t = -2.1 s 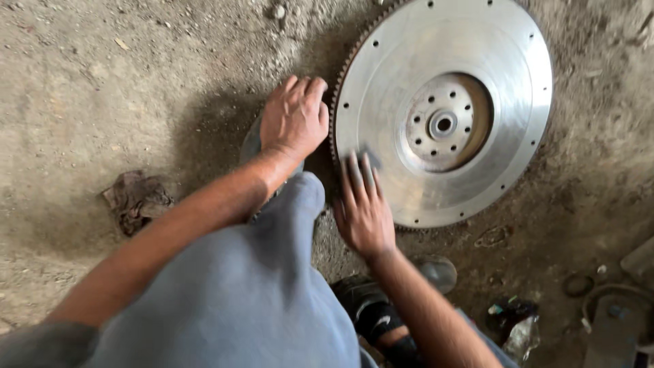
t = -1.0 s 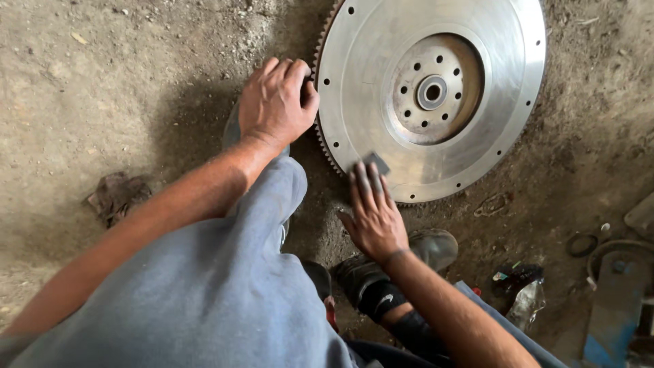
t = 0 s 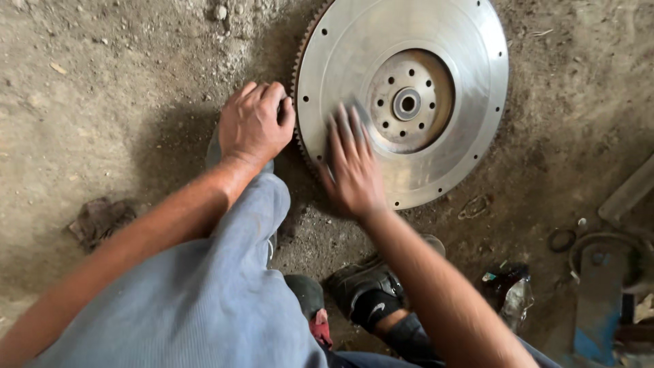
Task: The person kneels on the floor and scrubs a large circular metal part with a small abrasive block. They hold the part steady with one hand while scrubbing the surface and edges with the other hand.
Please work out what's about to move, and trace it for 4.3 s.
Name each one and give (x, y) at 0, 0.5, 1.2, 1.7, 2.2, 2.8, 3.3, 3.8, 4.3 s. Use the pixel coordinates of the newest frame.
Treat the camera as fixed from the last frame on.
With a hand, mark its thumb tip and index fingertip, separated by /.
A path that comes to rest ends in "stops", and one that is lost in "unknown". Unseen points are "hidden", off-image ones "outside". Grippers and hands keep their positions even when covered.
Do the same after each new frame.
small dark gray abrasive block: (355, 116) (374, 74) (360, 120) (352, 60) (346, 57) (327, 58) (326, 79) (330, 87) (334, 118)
right hand: (321, 162)/(336, 114) (338, 113)/(362, 69) (328, 152)/(342, 113) (323, 102)/(334, 57) (314, 102)/(328, 60) (303, 111)/(308, 64) (294, 130)/(303, 82) (302, 131)/(313, 84) (309, 165)/(315, 118)

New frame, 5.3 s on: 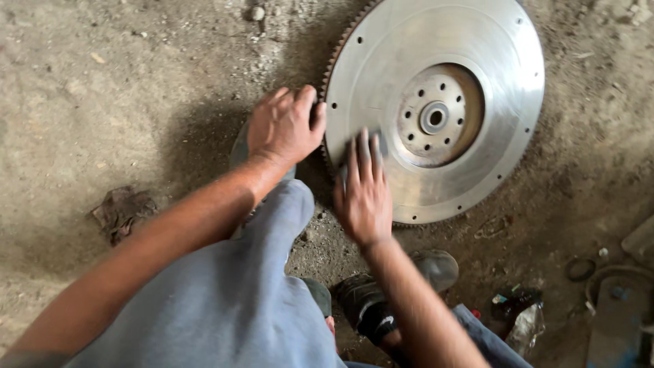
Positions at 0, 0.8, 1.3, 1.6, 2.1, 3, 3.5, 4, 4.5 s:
small dark gray abrasive block: (372, 146) (375, 106) (377, 156) (371, 106) (382, 104) (359, 153) (345, 148) (341, 145) (339, 117)
left hand: (319, 104)/(307, 103) (319, 108)/(317, 77) (318, 106)/(310, 98) (318, 110)/(310, 104) (316, 105)/(305, 105) (315, 107)/(305, 109) (315, 102)/(306, 100) (310, 99)/(306, 91) (313, 93)/(308, 88)
right hand: (339, 173)/(356, 134) (345, 135)/(359, 96) (344, 176)/(365, 141) (371, 108)/(378, 91) (369, 103)/(383, 102) (349, 155)/(360, 150) (336, 151)/(346, 146) (335, 145)/(342, 139) (332, 116)/(342, 111)

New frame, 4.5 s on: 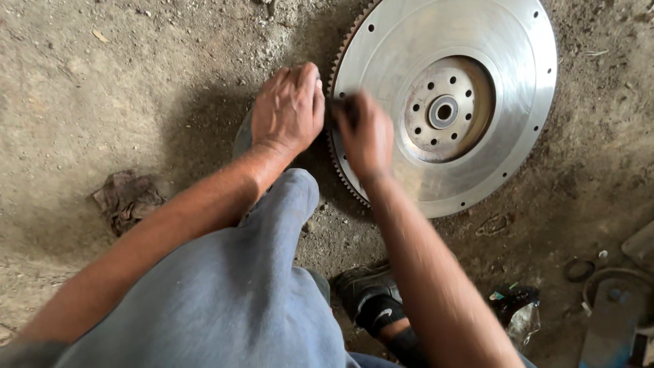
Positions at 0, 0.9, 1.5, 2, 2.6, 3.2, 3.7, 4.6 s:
small dark gray abrasive block: (343, 107) (355, 158) (356, 161) (366, 171) (390, 164) (399, 153) (381, 158) (378, 17)
left hand: (317, 82)/(312, 76) (321, 88)/(313, 83) (320, 91)/(313, 90) (320, 94)/(313, 94) (318, 97)/(311, 97) (319, 95)/(313, 95) (319, 98)/(314, 97) (324, 110)/(318, 97)
right hand: (336, 107)/(346, 101) (349, 159)/(359, 152) (351, 163)/(357, 157) (358, 172)/(367, 165) (382, 157)/(391, 153) (389, 152)/(401, 152) (370, 154)/(380, 151) (370, 19)/(381, 15)

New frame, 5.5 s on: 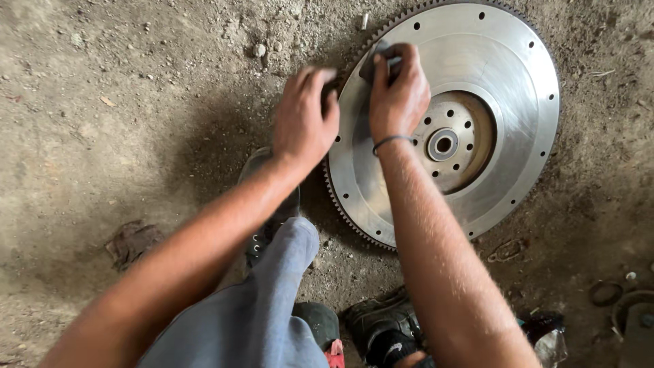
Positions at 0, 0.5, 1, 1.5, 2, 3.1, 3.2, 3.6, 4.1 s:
small dark gray abrasive block: (386, 55) (378, 72) (368, 86) (362, 188) (364, 82) (338, 127) (341, 143) (360, 107) (347, 139)
left hand: (331, 93)/(329, 76) (342, 74)/(339, 65) (334, 94)/(330, 86) (325, 158)/(316, 151) (323, 149)/(320, 126) (320, 143)/(321, 118) stops
right hand: (379, 57)/(391, 56) (376, 71)/(387, 69) (364, 87)/(375, 76) (354, 192)/(361, 182) (350, 86)/(364, 78) (330, 132)/(337, 124) (336, 146)/(344, 139) (346, 107)/(358, 105) (338, 136)/(347, 131)

